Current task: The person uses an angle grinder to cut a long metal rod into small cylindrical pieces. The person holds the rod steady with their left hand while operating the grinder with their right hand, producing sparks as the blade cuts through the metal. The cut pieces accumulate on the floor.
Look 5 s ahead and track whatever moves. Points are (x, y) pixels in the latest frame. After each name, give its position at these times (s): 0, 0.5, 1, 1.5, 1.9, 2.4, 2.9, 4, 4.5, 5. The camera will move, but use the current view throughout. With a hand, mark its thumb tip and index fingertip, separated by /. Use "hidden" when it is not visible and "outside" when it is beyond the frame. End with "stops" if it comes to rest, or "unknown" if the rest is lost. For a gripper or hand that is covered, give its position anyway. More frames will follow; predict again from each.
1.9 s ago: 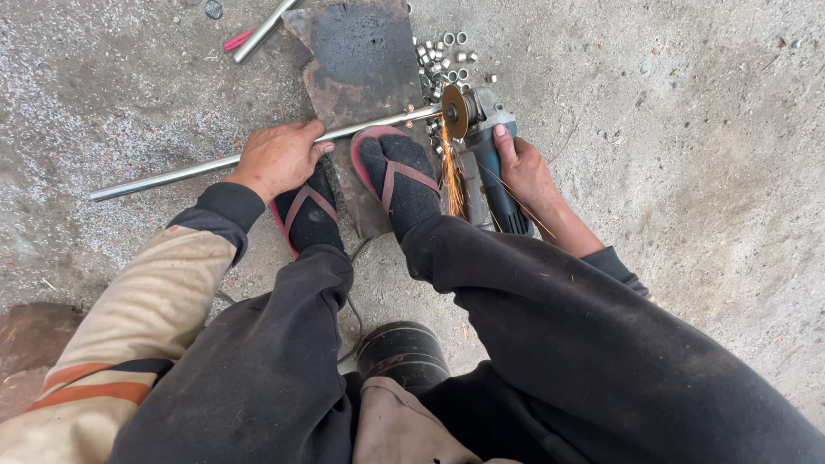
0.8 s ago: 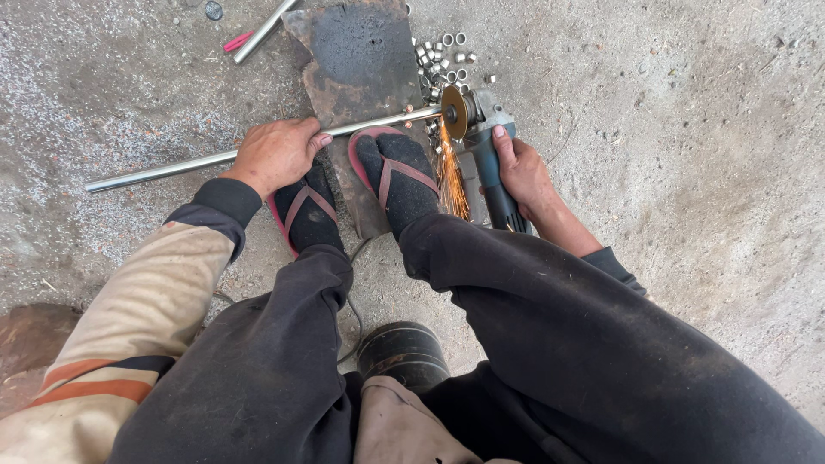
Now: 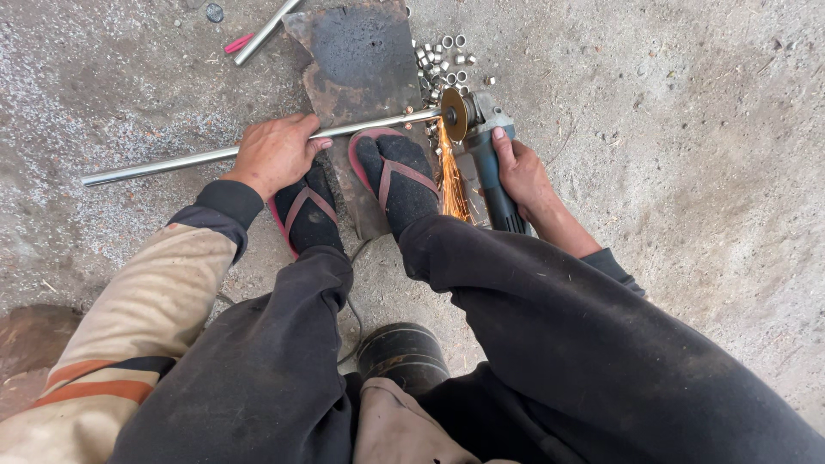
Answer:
long silver metal rod: (263, 146) (263, 147) (264, 148) (266, 150) (267, 154) stops

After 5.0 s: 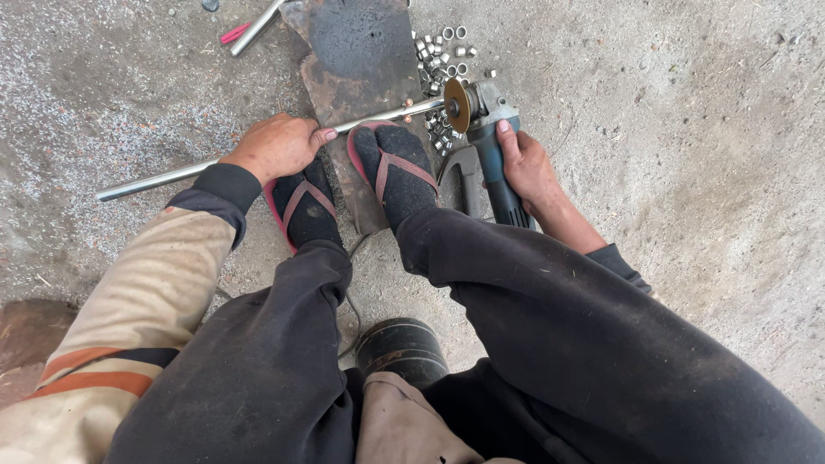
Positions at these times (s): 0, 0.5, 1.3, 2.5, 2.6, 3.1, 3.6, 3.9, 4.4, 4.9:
left hand: (332, 131)/(310, 142) (331, 132)/(310, 143) (315, 134)/(299, 140) (320, 145)/(293, 134) (320, 146)/(293, 134) (318, 137)/(300, 138) (319, 144)/(298, 136) stops

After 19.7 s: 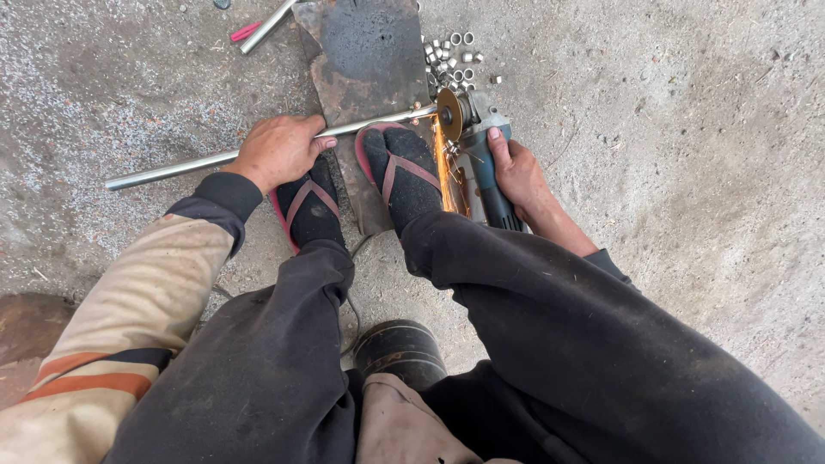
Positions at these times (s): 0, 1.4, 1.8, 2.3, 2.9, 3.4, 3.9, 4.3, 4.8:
right hand: (497, 130)/(487, 158) (497, 131)/(489, 161) (493, 127)/(490, 159) (485, 142)/(492, 170) (498, 132)/(492, 163) stops

